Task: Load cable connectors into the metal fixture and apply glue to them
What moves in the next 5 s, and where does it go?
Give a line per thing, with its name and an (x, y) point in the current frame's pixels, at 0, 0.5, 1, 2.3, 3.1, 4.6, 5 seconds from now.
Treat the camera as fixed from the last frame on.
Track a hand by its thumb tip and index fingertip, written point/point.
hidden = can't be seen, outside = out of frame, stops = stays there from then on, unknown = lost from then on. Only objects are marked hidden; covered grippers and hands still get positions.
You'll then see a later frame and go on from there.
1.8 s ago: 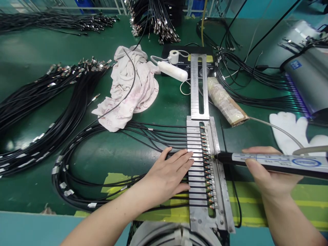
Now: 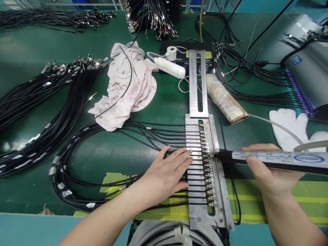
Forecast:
black glue syringe with white label: (275, 161) (278, 165) (274, 164) (275, 165) (284, 166) (276, 168) (276, 168)
right hand: (242, 155)/(249, 151) (243, 159)/(249, 155) (239, 159)/(245, 155) (239, 159)/(245, 156) (248, 159)/(255, 156) (240, 163)/(245, 161) (241, 163)/(248, 164)

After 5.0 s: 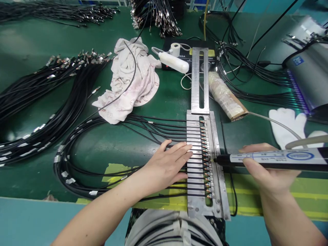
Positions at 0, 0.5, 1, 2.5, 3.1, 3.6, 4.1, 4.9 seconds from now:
black glue syringe with white label: (272, 159) (276, 160) (322, 186) (285, 177) (286, 178) (300, 185) (287, 182) (286, 184)
left hand: (188, 174)/(192, 155) (187, 174)/(193, 155) (188, 177)/(193, 157) (191, 183)/(194, 166) stops
right hand: (239, 156)/(246, 156) (240, 155)/(251, 155) (287, 171)/(284, 165) (251, 166)/(252, 166) (253, 167)/(252, 165) (264, 172)/(261, 165) (255, 172)/(253, 168) (254, 173)/(254, 169)

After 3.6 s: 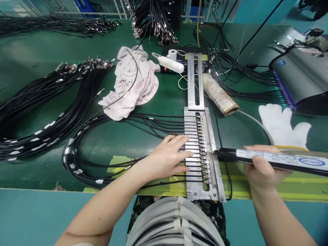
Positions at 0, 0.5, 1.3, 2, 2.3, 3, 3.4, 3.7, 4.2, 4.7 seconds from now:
black glue syringe with white label: (279, 160) (270, 159) (269, 161) (268, 160) (274, 160) (270, 163) (270, 164) (271, 164) (271, 164) (280, 167)
right hand: (251, 154)/(249, 148) (244, 155)/(243, 152) (243, 156)/(243, 152) (243, 155)/(243, 152) (248, 154)/(244, 150) (242, 158)/(242, 155) (242, 158)/(242, 157) (242, 160)/(244, 158) (242, 161)/(245, 159) (249, 162)/(249, 157)

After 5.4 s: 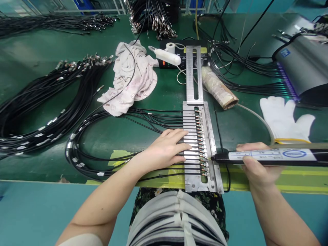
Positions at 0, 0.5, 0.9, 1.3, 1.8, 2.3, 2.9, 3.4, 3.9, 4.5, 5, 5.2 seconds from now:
black glue syringe with white label: (270, 156) (270, 157) (270, 157) (272, 156) (273, 161) (271, 161) (271, 160) (269, 160) (269, 160) (270, 161) (272, 164) (270, 164)
right hand: (240, 154)/(243, 151) (240, 155)/(244, 151) (241, 155)/(243, 152) (242, 154)/(243, 150) (244, 159)/(243, 153) (242, 158)/(242, 152) (244, 159)/(242, 152) (241, 160)/(240, 152) (241, 160)/(240, 152) (242, 161)/(241, 153) (244, 163)/(240, 158) (242, 163)/(240, 157)

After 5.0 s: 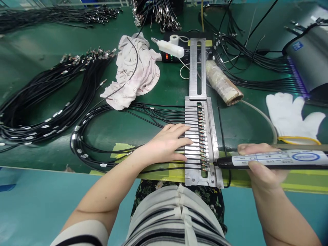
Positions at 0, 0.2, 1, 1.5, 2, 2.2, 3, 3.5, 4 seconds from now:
right hand: (246, 159)/(242, 154) (244, 159)/(243, 153) (243, 159)/(243, 152) (242, 160)/(241, 152) (243, 160)/(241, 152) (243, 161)/(241, 153) (247, 164)/(242, 155) (242, 163)/(240, 154) (241, 163)/(239, 154)

